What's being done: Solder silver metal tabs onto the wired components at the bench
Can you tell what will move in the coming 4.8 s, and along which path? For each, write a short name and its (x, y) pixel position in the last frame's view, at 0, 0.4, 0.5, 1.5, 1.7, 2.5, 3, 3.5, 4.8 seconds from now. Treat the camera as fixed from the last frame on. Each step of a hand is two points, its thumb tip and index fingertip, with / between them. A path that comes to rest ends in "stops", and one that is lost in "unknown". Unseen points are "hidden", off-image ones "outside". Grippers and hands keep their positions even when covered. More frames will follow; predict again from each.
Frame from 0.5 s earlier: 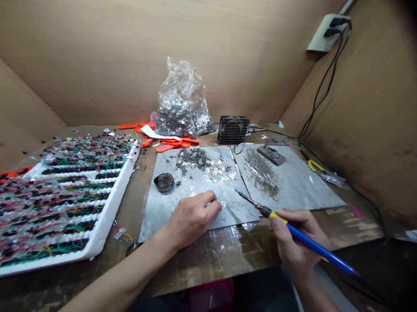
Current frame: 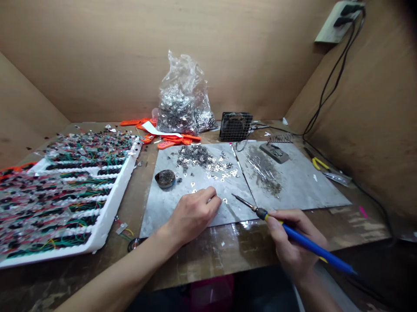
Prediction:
blue and yellow soldering iron: (284, 228) (276, 228) (274, 228) (269, 236) (265, 239) (284, 225) (288, 225) (288, 225) (254, 210)
small wired component: (215, 199) (218, 199) (219, 199) (218, 200) (218, 200) (218, 199) (208, 202) (202, 200) (204, 209)
left hand: (214, 203)/(214, 207) (215, 204)/(214, 208) (215, 204)/(213, 209) (215, 205)/(213, 209) (216, 205)/(213, 210) (215, 204)/(215, 206) (219, 205)/(216, 197) (212, 200)/(210, 202) (222, 215)/(217, 214)
right hand: (267, 218)/(270, 216) (261, 218)/(263, 220) (259, 219)/(262, 220) (257, 226)/(259, 229) (254, 229)/(255, 231) (267, 217)/(272, 206) (267, 215)/(275, 200) (266, 213)/(274, 198) (227, 205)/(239, 176)

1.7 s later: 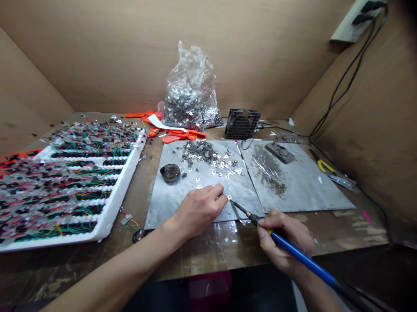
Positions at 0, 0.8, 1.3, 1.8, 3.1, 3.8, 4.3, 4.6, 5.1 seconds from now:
blue and yellow soldering iron: (274, 236) (291, 222) (292, 221) (290, 218) (259, 196) (257, 205) (276, 207) (270, 208) (240, 215)
small wired component: (223, 196) (223, 195) (212, 198) (208, 195) (211, 204) (211, 214) (177, 185) (186, 189) (192, 189)
left hand: (220, 201)/(218, 205) (219, 200)/(219, 202) (224, 201)/(221, 193) (217, 195)/(216, 197) (228, 210)/(223, 210) (231, 213)/(224, 205) (194, 190)/(193, 192) (190, 191)/(193, 193) (190, 191)/(191, 196)
right hand: (259, 226)/(261, 228) (273, 215)/(278, 205) (272, 214)/(281, 199) (272, 212)/(280, 197) (235, 201)/(247, 173) (234, 206)/(247, 179) (250, 205)/(269, 178) (251, 202)/(260, 182) (224, 208)/(228, 208)

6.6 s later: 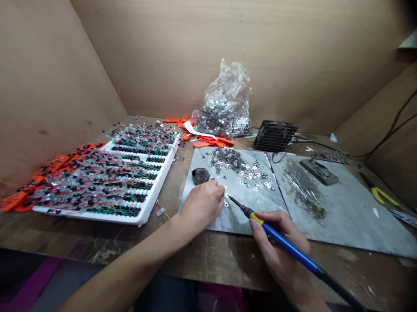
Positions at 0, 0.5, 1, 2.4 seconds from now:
blue and yellow soldering iron: (268, 230) (269, 231) (280, 232) (278, 237)
right hand: (253, 220)/(257, 220) (252, 222)/(256, 220) (262, 220)/(266, 220) (260, 223)/(264, 223)

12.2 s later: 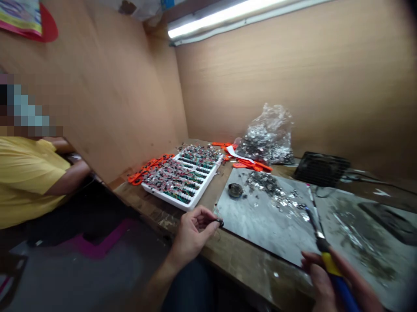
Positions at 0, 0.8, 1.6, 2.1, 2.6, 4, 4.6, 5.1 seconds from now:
blue and yellow soldering iron: (335, 276) (297, 263) (290, 260) (303, 260) (304, 262) (364, 287) (374, 292) outside
small wired component: (219, 222) (263, 253) (261, 256) (258, 241) (261, 244) (237, 182) (255, 194) (255, 202)
left hand: (220, 224)/(215, 222) (261, 257)/(256, 254) (258, 262)/(255, 260) (273, 254)/(271, 243) (270, 250)/(279, 248) (235, 184)/(233, 185) (261, 199)/(259, 201) (264, 206)/(261, 211)
right hand: (305, 259)/(325, 246) (269, 252)/(282, 230) (267, 247)/(274, 229) (276, 242)/(285, 228) (276, 244)/(286, 229) (328, 257)/(354, 248) (347, 265)/(362, 256) outside

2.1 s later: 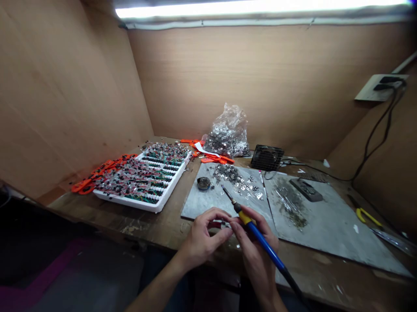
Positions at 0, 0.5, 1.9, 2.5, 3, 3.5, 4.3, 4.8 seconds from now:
blue and yellow soldering iron: (253, 230) (255, 231) (289, 237) (294, 238) (382, 271) (355, 258) (349, 260) (357, 269)
small wired component: (222, 224) (225, 226) (204, 177) (220, 185) (220, 193) (219, 189) (213, 192) (215, 195)
left hand: (233, 232)/(233, 223) (231, 230)/(238, 226) (203, 179)/(200, 181) (224, 189)/(223, 191) (228, 194)/(225, 199) (228, 191)/(223, 195) (221, 194)/(216, 198) (220, 197)/(218, 201)
right hand: (235, 222)/(242, 208) (235, 223)/(243, 209) (269, 223)/(285, 212) (280, 225)/(289, 217) (354, 242)/(359, 243) (326, 233)/(328, 240) (325, 237)/(329, 244) (327, 241)/(334, 247)

